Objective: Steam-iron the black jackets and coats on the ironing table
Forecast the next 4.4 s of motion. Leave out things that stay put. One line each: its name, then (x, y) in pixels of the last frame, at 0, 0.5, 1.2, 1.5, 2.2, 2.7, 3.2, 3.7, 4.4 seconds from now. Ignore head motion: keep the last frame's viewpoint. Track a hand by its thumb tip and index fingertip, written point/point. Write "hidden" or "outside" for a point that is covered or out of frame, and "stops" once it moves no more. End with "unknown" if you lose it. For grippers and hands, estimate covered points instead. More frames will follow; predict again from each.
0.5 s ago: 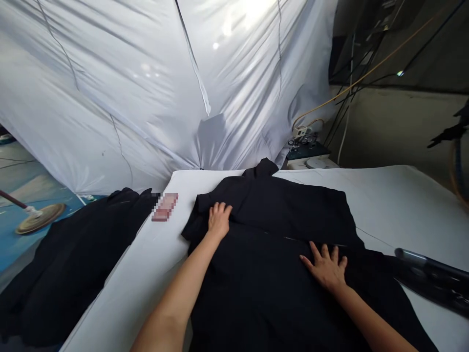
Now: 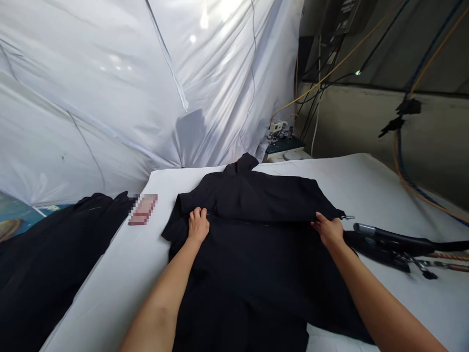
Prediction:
black jacket: (256, 249) (257, 247) (243, 241) (246, 242) (249, 247) stops
black steam iron: (381, 246) (381, 246) (381, 246) (381, 246) (381, 246) (383, 238) (298, 235) (325, 225) (268, 220)
left hand: (205, 220)/(206, 210) (215, 209)/(219, 208) (231, 237)/(229, 222) (256, 232)/(255, 225) (284, 256)/(272, 230) (286, 256)/(272, 228) (251, 254)/(232, 222) (250, 253)/(233, 222) (220, 214)/(212, 202)
right hand: (314, 210)/(322, 216) (323, 214)/(330, 219) (294, 242)/(300, 228) (291, 240)/(291, 229) (330, 253)/(324, 233) (363, 218)/(374, 225) (281, 230)/(287, 227) (305, 214)/(315, 214) (256, 213)/(262, 207)

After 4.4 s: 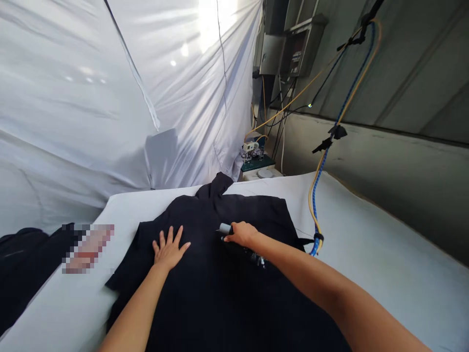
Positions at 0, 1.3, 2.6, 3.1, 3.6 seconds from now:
black jacket: (216, 269) (216, 269) (195, 251) (206, 253) (205, 248)
black steam iron: (239, 244) (242, 205) (219, 196) (188, 225) (170, 225)
left hand: (187, 243)/(179, 229) (177, 234)/(170, 227) (136, 223)/(140, 229) (133, 240)/(127, 238) (121, 264)/(115, 262)
right hand: (225, 239)/(233, 231) (225, 201)/(232, 198) (200, 190)/(211, 188) (165, 224)/(175, 218) (146, 227)/(159, 219)

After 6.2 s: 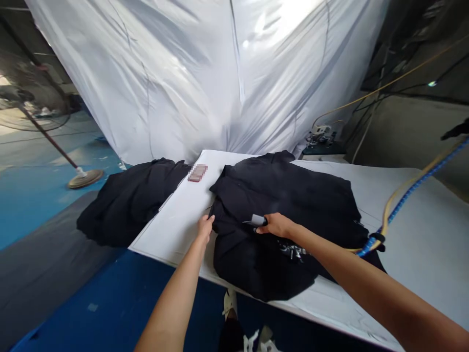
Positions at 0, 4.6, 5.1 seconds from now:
black jacket: (286, 215) (288, 205) (279, 201)
black steam iron: (273, 237) (403, 247) (403, 247)
left hand: (215, 213)/(214, 218) (270, 210)/(273, 195) (268, 202)/(270, 198)
right hand: (258, 229)/(263, 225) (282, 187)/(290, 183) (290, 181)/(296, 181)

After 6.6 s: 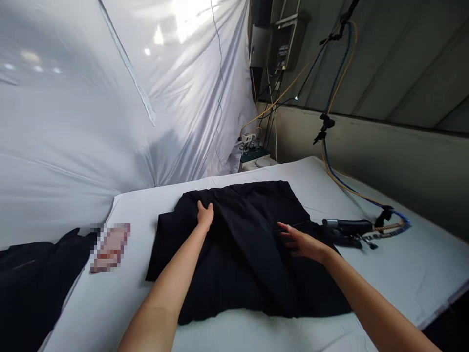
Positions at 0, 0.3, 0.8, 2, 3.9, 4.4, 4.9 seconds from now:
black jacket: (247, 248) (249, 253) (252, 249) (230, 249) hidden hidden hidden
right hand: (288, 225)/(279, 224) (276, 247)/(267, 231) (235, 263)/(240, 243) unknown

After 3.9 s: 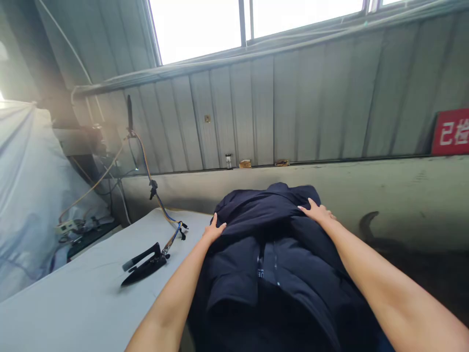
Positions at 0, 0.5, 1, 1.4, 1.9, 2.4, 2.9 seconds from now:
left hand: (226, 223)/(215, 213) (229, 219)/(220, 210) (235, 223)/(228, 215) (228, 220)/(223, 213) (180, 230)/(184, 224) outside unknown
right hand: (298, 205)/(310, 197) (286, 194)/(292, 193) (270, 214)/(273, 204) (264, 207)/(268, 200) (200, 218)/(211, 219) (18, 310)/(36, 311) outside

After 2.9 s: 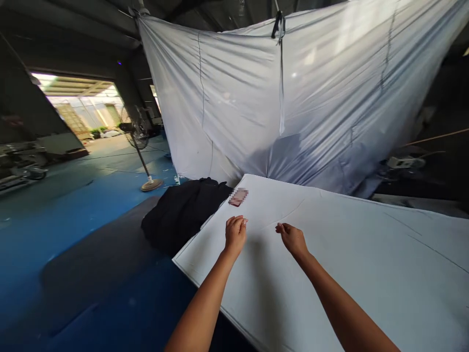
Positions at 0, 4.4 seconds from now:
left hand: (243, 220)/(249, 219) (296, 216)/(294, 215)
right hand: (277, 223)/(274, 229) (342, 295)/(348, 259)

